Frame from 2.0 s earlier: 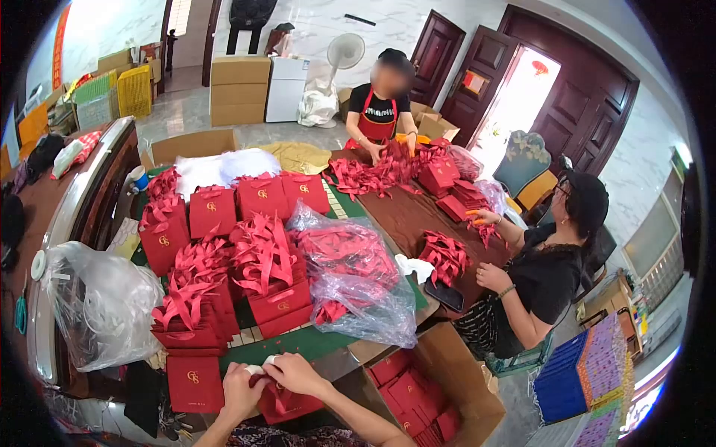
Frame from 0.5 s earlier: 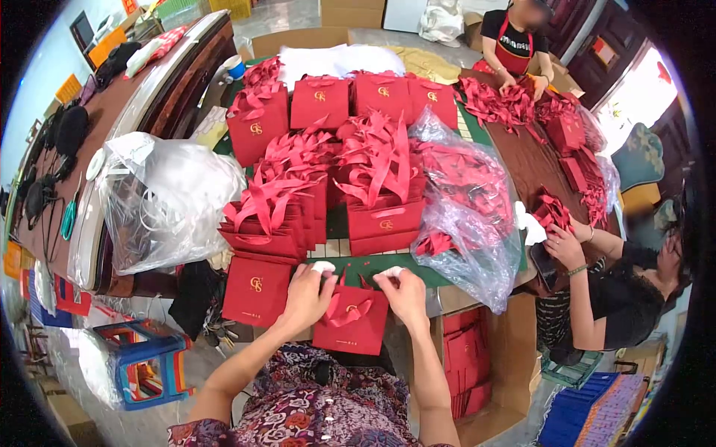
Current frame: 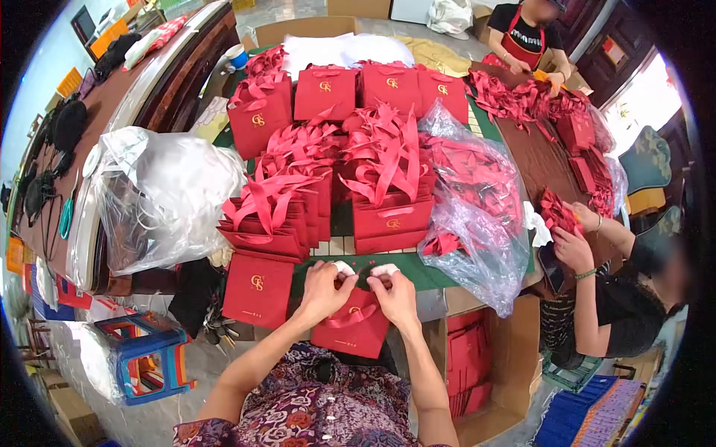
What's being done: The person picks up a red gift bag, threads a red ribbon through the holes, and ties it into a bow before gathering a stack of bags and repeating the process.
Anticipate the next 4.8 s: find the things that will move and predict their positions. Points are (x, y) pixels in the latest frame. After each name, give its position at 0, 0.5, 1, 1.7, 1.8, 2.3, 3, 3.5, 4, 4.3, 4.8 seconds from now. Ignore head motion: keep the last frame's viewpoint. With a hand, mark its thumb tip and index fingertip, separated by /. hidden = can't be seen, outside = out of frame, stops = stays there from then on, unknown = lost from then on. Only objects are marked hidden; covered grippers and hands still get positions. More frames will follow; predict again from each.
red gift bag with ribbon handle: (351, 323) (353, 322) (358, 328) (338, 323) (342, 326) (346, 304) (351, 297) stops
stack of folded red gift bags: (558, 215) (558, 215) (558, 215) (558, 215) (558, 215) (558, 215) (558, 215) (558, 215) (558, 215) (558, 215) (503, 237)
left hand: (355, 278)/(349, 277) (359, 284)/(358, 278) (336, 317)/(347, 287) (336, 324)/(333, 302) (345, 336)/(339, 313) (353, 332)/(356, 313) (376, 310)/(378, 294) (396, 294)/(399, 278) (400, 292)/(406, 278) (431, 265)/(442, 249) (482, 237)/(462, 210)
right hand: (372, 279)/(375, 277) (371, 280)/(368, 279) (399, 271)/(396, 275) (356, 317)/(372, 292) (349, 312)/(368, 290) (393, 293)/(397, 283) (435, 280)/(438, 275) (430, 300)/(442, 285) (433, 316)/(445, 305) (443, 316)/(454, 306) (467, 290)/(494, 276)

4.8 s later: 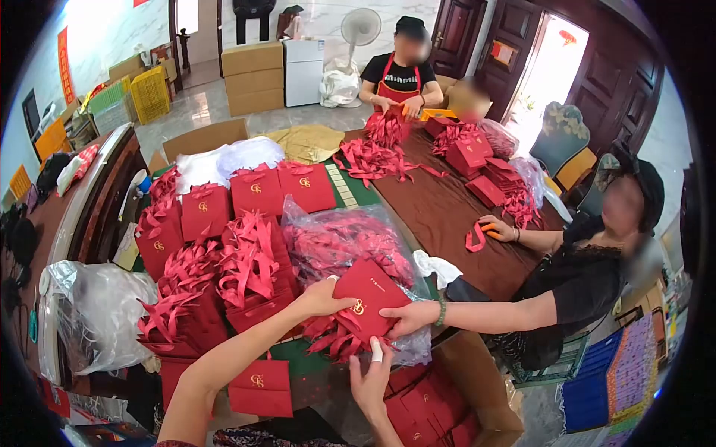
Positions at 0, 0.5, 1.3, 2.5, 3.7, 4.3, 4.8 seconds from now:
red gift bag with ribbon handle: (261, 388) (261, 388) (261, 388) (261, 388) (262, 390) (223, 403) (181, 392)
stack of folded red gift bags: (362, 304) (368, 305) (360, 308) (374, 312) (382, 377) (377, 370) (323, 369)
left hand: (357, 307)/(338, 287) (352, 308)/(349, 300) (348, 309)/(352, 302) (332, 326)/(327, 289) (268, 388)/(262, 358) (219, 401)/(214, 387) (159, 378)/(146, 369)
right hand: (357, 359)/(378, 338) (354, 364)/(379, 342) (370, 355)/(392, 337) (373, 346)/(381, 320) (388, 397)/(397, 377) (383, 389)/(388, 373) (331, 385)/(345, 366)

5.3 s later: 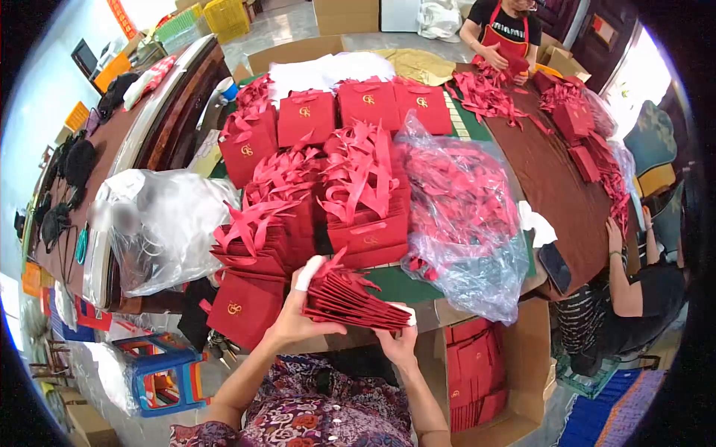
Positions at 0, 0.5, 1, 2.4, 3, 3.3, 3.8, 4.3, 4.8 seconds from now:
left hand: (344, 333)/(318, 261) (341, 343)/(322, 275) (337, 352)/(314, 320) (333, 345)/(339, 339) (311, 372)/(322, 371) (280, 393)/(288, 397) (305, 387)/(322, 394) (343, 346)/(342, 339) (321, 339)/(312, 330)
right hand: (373, 324)/(388, 304) (364, 344)/(393, 305) (361, 345)/(387, 309) (380, 344)/(389, 309) (381, 338)/(389, 312) (384, 331)/(391, 310) (383, 329)/(390, 307) (393, 337)/(391, 304) (361, 334)/(372, 316)

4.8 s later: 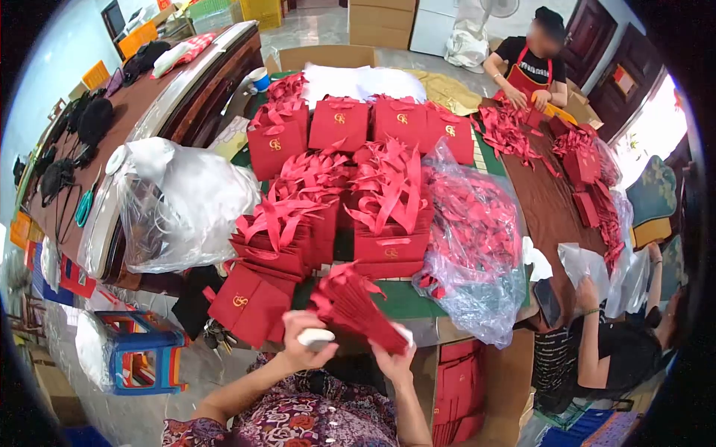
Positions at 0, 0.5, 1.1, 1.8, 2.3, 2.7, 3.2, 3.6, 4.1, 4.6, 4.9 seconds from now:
stack of folded red gift bags: (356, 308) (345, 327) (356, 319) (354, 323) (353, 323) (353, 323) (354, 327) (351, 336) (354, 330) (360, 332) (360, 328)
small bunch of red gift bags: (390, 251) (390, 251) (390, 251) (390, 251) (390, 251) (385, 256) (367, 269) (350, 292) (354, 295) (356, 310) (361, 308)
left hand: (333, 342)/(327, 333) (313, 313)/(321, 293) (321, 336)/(333, 277) (341, 337)/(330, 309) (342, 339)/(332, 311) (340, 341)/(332, 311) (339, 345)/(333, 314) (337, 346)/(335, 318) (338, 346)/(338, 315) (344, 348)/(341, 318) (345, 348)/(333, 297)
right hand: (368, 341)/(382, 325) (363, 354)/(380, 334) (360, 348)/(380, 322) (395, 341)/(404, 308) (414, 252)/(434, 234) (412, 254)/(427, 247) (392, 285)/(396, 275) (367, 308)/(371, 298) (371, 303)/(365, 293) (401, 304)/(371, 311) (406, 310)/(378, 313)

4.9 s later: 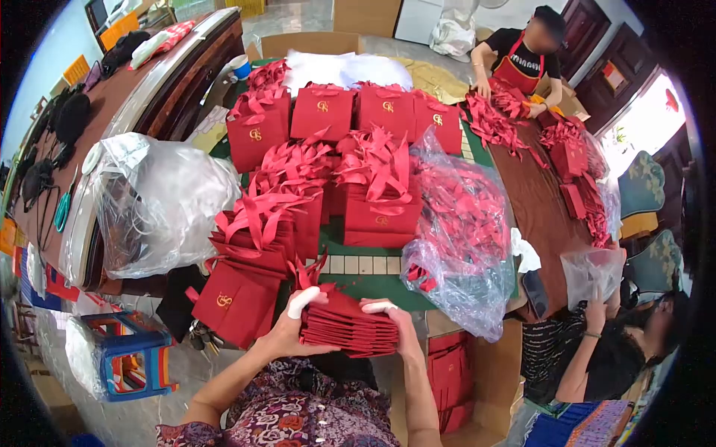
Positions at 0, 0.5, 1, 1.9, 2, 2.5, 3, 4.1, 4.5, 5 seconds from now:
stack of folded red gift bags: (349, 326) (350, 325) (350, 326) (345, 332) (346, 330) (354, 320) (358, 317) (352, 311) stops
small bunch of red gift bags: (381, 221) (382, 221) (366, 238) (336, 289) (341, 290) (367, 287) (361, 291) (356, 286) hidden hidden
left hand: (334, 347)/(320, 296) (336, 347)/(330, 306) (336, 348)/(330, 308) (333, 346)/(332, 311) (334, 347)/(336, 306) (336, 344)/(338, 303) (341, 340)/(334, 281) (336, 338)/(326, 278) stops
right hand: (395, 306)/(367, 309) (403, 222)/(424, 206) (389, 246)/(398, 236) (352, 300)/(354, 290) (347, 304)/(348, 289) (423, 282)/(402, 277) (423, 318)/(390, 293) (402, 318)/(397, 285) (405, 346)/(403, 333) (402, 342)/(397, 328)

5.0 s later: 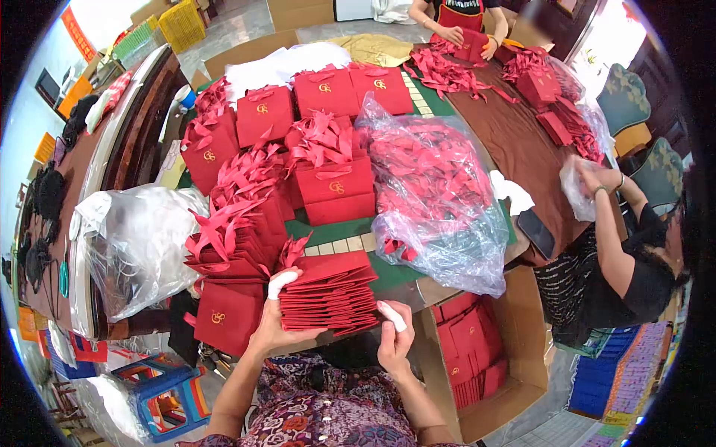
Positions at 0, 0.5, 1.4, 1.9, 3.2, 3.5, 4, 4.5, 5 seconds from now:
stack of folded red gift bags: (328, 296) (328, 295) (328, 295) (325, 303) (325, 297) (323, 295) (327, 293) (320, 297) (296, 296)
left hand: (323, 331)/(294, 275) (323, 331)/(295, 276) (320, 329)/(294, 274) (319, 337)/(273, 259) (324, 332)/(274, 261) (323, 331)/(279, 264) (322, 323)/(293, 269) (318, 324)/(294, 270) (301, 341)/(261, 280)
right hand: (387, 320)/(379, 306) (389, 313)/(381, 298) (379, 277)/(365, 255) (385, 293)/(360, 263) (369, 277)/(352, 274) (373, 303)/(355, 268) (354, 325)/(350, 275) (341, 333)/(346, 258) (331, 323)/(308, 279)

